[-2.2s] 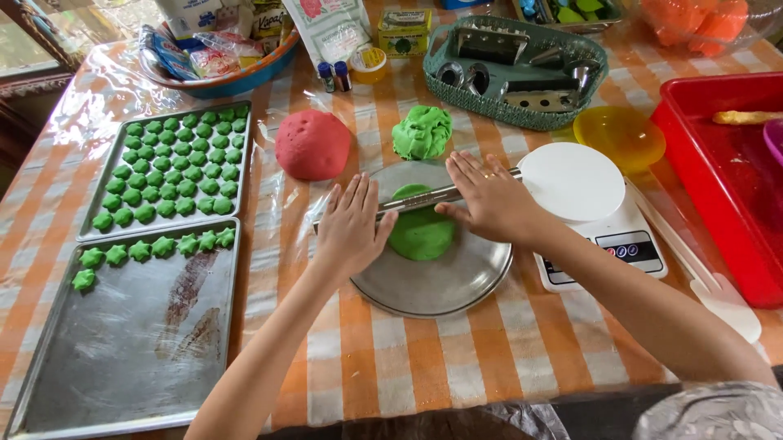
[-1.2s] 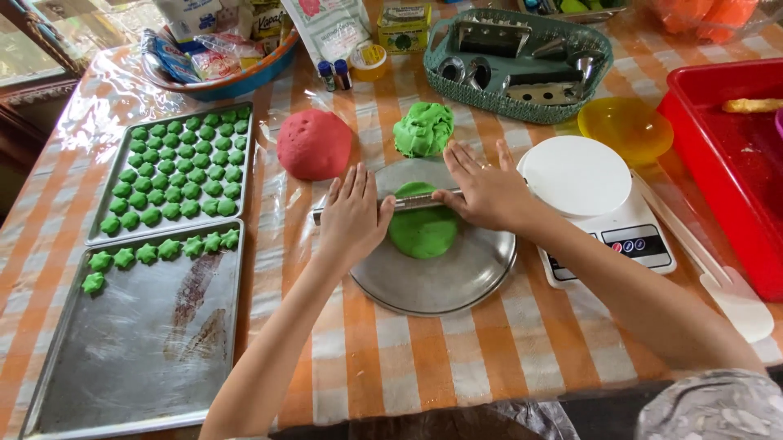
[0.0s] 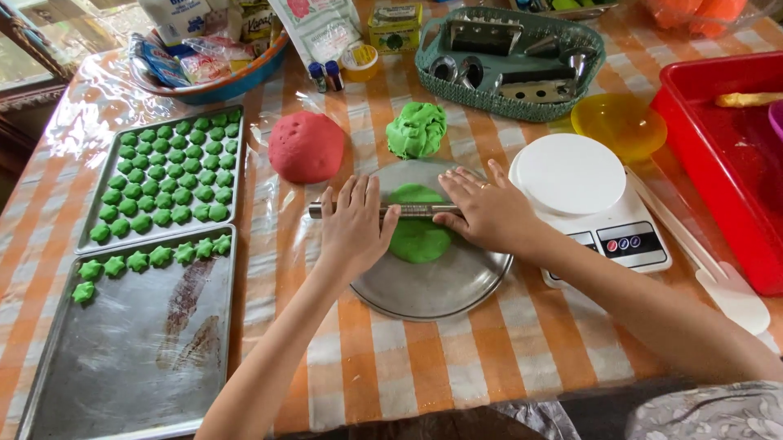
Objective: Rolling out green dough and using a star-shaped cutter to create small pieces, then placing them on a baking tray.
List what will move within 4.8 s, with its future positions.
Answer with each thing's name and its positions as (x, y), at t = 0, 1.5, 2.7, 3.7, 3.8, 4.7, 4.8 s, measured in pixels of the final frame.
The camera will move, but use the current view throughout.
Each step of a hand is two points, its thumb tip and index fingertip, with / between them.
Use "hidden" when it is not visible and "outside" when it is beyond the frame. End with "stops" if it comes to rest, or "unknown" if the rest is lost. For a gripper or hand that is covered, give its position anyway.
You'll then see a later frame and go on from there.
steel rolling pin: (417, 210) (433, 281) (420, 258) (423, 231) (424, 233) (419, 211) (418, 222)
left hand: (398, 207)/(375, 181) (381, 300)/(394, 289) (394, 238)/(381, 209) (406, 268)/(377, 223) (407, 285)/(378, 234) (397, 230)/(376, 197) (404, 266)/(377, 215)
right hand: (435, 218)/(441, 180) (482, 303)/(480, 261) (442, 247)/(446, 191) (465, 274)/(463, 222) (475, 284)/(471, 226) (449, 230)/(453, 181) (457, 261)/(461, 199)

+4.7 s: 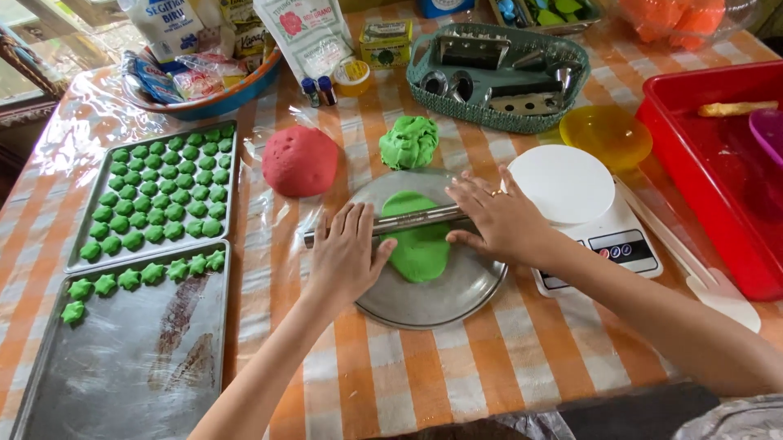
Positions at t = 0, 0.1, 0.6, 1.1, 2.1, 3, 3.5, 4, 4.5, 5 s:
steel rolling pin: (414, 220) (413, 232) (419, 256) (421, 265) (424, 286) (768, 148) hidden hidden hidden hidden
metal multi-star cutter with black handle: (473, 50) (473, 50) (473, 50) (473, 50) (473, 50) (473, 50) (473, 50) (473, 50) (471, 48) (498, 25)
left hand: (392, 240)/(371, 207) (400, 276)/(373, 225) (411, 303)/(373, 252) (399, 302)/(377, 270) (361, 301)/(377, 289) (394, 315)/(374, 264) (395, 314)/(373, 263) (394, 314)/(373, 266) (403, 322)/(374, 268) (401, 317)/(373, 265)
right hand: (444, 238)/(447, 190) (453, 269)/(455, 208) (465, 309)/(466, 224) (467, 311)/(473, 240) (517, 291)/(480, 270) (772, 207)/outside (763, 205)/(755, 224) (494, 50)/(496, 46) (496, 83)/(481, 46) (490, 29)/(506, 14)

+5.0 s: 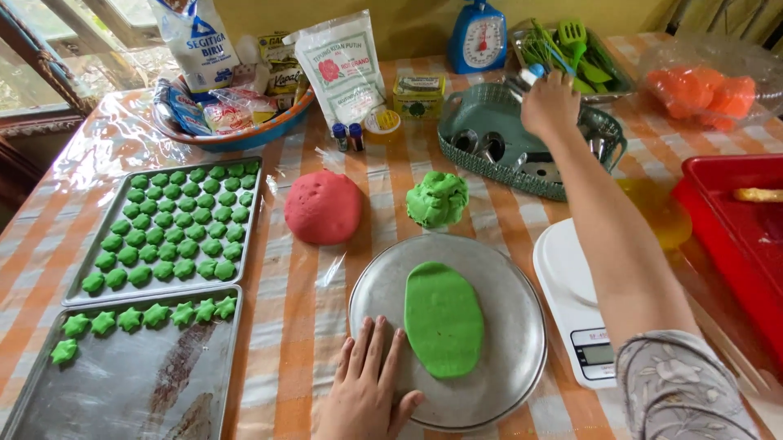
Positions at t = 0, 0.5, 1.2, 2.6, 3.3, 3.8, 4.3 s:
metal multi-star cutter with black handle: (536, 93) (686, 194) (625, 211) (483, 273) (458, 258) (455, 261) (479, 277)
left hand: (425, 393)/(399, 332) (419, 393)/(401, 332) (479, 370)/(456, 284) (454, 246)/(472, 225) (435, 243)/(463, 221) (436, 256)/(431, 214) (467, 271)/(461, 222)
right hand: (529, 96)/(544, 83) (681, 175)/(689, 184) (662, 199)/(612, 189) (646, 187)/(629, 209) (504, 348)/(477, 328) (521, 332)/(506, 309) (540, 325)/(522, 314)

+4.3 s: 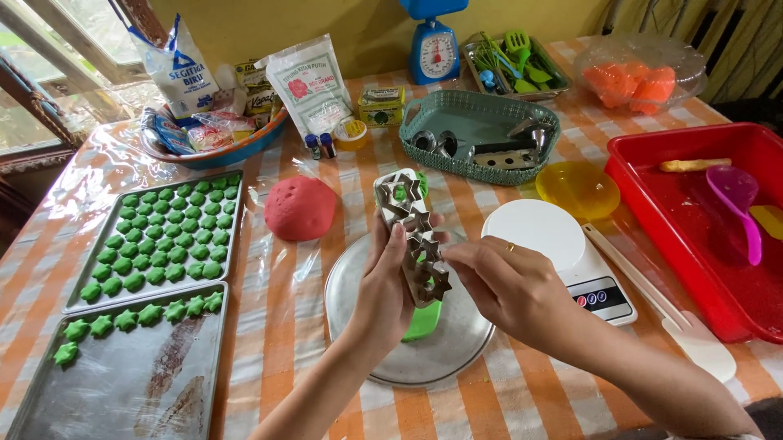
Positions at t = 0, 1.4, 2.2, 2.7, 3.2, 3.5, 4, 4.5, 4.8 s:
metal multi-star cutter with black handle: (412, 236) (421, 241) (416, 235) (424, 253) (434, 257) (442, 262) (445, 274) (435, 265) (428, 262)
left hand: (399, 229)/(398, 195) (405, 240)/(413, 197) (397, 236)/(409, 194) (401, 235)/(430, 217) (416, 242)/(444, 239) (431, 248)/(444, 261) (441, 250)/(460, 266) (417, 242)/(452, 224) (408, 241)/(446, 219)
right hand: (454, 262)/(436, 253) (459, 260)/(429, 251) (437, 290)/(426, 239) (452, 277)/(434, 257) (438, 286)/(429, 271) (462, 274)/(448, 238) (470, 261)/(465, 243) (565, 120)/(571, 123) (538, 182)/(553, 192)

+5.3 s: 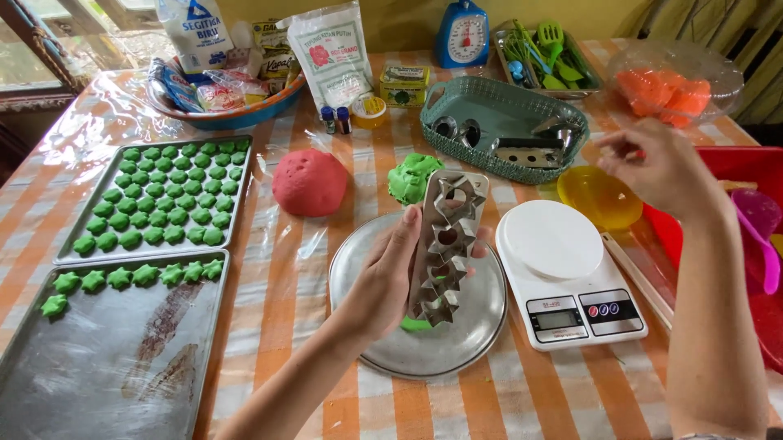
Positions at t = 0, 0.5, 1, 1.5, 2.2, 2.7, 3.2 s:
metal multi-star cutter with black handle: (445, 248) (438, 242) (446, 247) (458, 207) (410, 261) (416, 270) (416, 273)
left hand: (414, 211)/(473, 203) (413, 201)/(470, 208) (428, 202)/(449, 216) (434, 225)/(459, 212) (379, 241)/(392, 233) (389, 236)/(400, 218) (387, 231)/(398, 213)
right hand: (604, 164)/(601, 154) (436, 315)/(417, 295) (466, 291)/(453, 284) (478, 206)/(464, 135) (410, 238)/(403, 241) (408, 259)/(406, 257) (407, 262)/(405, 261)

